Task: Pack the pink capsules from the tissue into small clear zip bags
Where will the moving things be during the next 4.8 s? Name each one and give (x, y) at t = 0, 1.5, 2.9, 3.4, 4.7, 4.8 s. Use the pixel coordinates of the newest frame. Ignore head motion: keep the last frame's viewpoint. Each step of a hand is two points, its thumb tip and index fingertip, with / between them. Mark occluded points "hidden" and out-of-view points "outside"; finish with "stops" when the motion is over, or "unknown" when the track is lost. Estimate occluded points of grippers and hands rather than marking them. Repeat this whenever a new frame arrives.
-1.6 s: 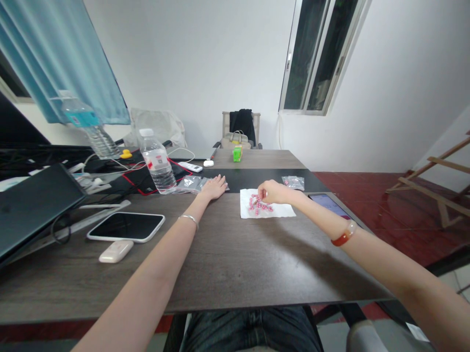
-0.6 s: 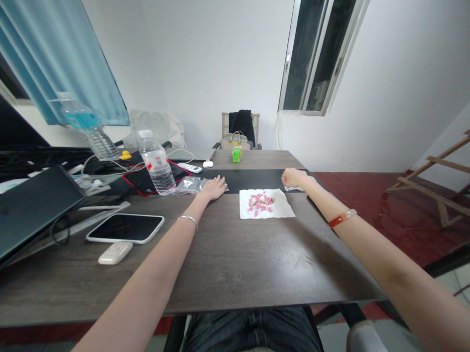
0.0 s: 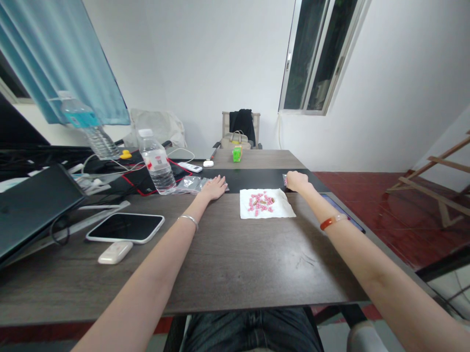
small clear zip bag: (287, 181) (286, 162) (269, 160) (272, 164) (274, 168) (276, 165)
left hand: (226, 185)/(226, 179) (281, 165)/(273, 168) (268, 167)/(262, 171) (263, 161)/(261, 169) (259, 158)/(262, 160) (260, 159)/(266, 156)
right hand: (290, 183)/(289, 181) (280, 163)/(278, 163) (264, 161)/(265, 154) (266, 161)/(264, 149) stops

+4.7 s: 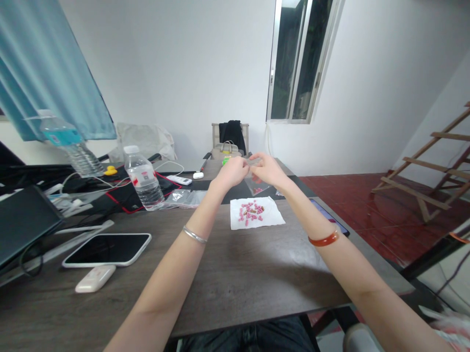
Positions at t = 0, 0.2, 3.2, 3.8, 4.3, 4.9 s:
small clear zip bag: (256, 181) (258, 178) (254, 167) (257, 167) (274, 167) (281, 187)
left hand: (246, 170)/(249, 171) (246, 171)/(252, 167) (251, 162)/(259, 158) unknown
right hand: (249, 172)/(248, 162) (250, 171)/(251, 162) (242, 175)/(261, 158) (244, 167)/(260, 162) (274, 162)/(267, 163) (276, 181)/(269, 181)

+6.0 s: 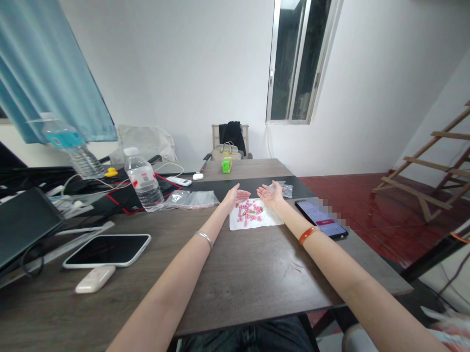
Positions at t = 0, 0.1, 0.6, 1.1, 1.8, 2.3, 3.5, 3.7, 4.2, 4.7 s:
small clear zip bag: (278, 187) (279, 187) (276, 185) (273, 182) (254, 177) (253, 177) (252, 175) (252, 175) (248, 174) (243, 177)
left hand: (239, 185)/(248, 190) (240, 183)/(250, 191) (245, 178)/(256, 193) (237, 175)/(247, 187) (249, 183)/(250, 187) (249, 185)/(250, 188) (249, 187)/(249, 191) (247, 186)/(248, 189) (244, 185)/(245, 187) (240, 185)/(238, 188)
right hand: (273, 182)/(265, 184) (272, 182)/(265, 184) (272, 181)/(263, 183) (269, 181)/(260, 178) (254, 184)/(250, 182) (252, 187)/(253, 186) (249, 189)/(250, 188) stops

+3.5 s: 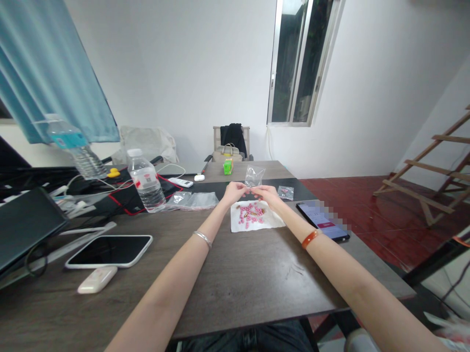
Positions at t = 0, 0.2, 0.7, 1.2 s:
left hand: (250, 189)/(250, 192) (249, 188)/(249, 190) (245, 187)/(246, 189) (242, 187)/(239, 190)

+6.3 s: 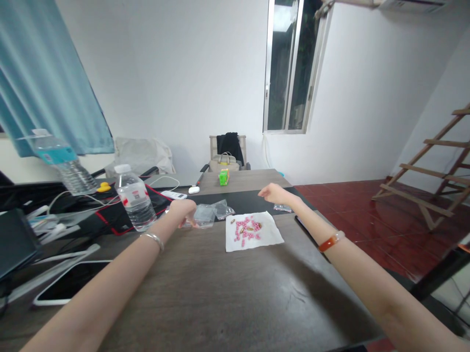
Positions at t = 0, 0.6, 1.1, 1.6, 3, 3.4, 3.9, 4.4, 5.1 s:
small clear zip bag: (282, 206) (278, 205) (269, 197) (264, 199) (238, 218) (237, 219) (237, 219) (236, 217) (234, 212)
left hand: (199, 225)/(196, 216) (220, 217)/(225, 218) (218, 217)/(219, 216) (211, 212)/(215, 214) (237, 218)/(239, 221) (237, 219)/(236, 223) (236, 217)/(237, 221) (236, 218)/(237, 222) (235, 220)/(235, 224)
right hand: (269, 199)/(258, 198) (278, 207)/(274, 206) (271, 204)/(265, 202) (262, 202)/(258, 204) (242, 218)/(242, 221) (241, 221)/(241, 222) (240, 220)/(240, 221) (241, 220)/(241, 220) (244, 210)/(246, 213)

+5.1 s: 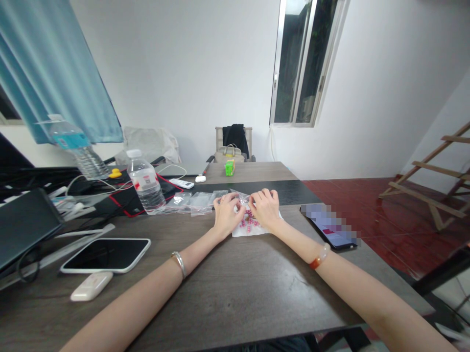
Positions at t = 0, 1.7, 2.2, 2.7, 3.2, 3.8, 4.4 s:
small clear zip bag: (241, 198) (240, 196) (241, 196) (242, 195) (242, 194) (246, 189) (244, 188)
right hand: (251, 198)/(252, 201) (246, 206)/(246, 194) (256, 204)/(252, 205) (257, 199)/(253, 197) stops

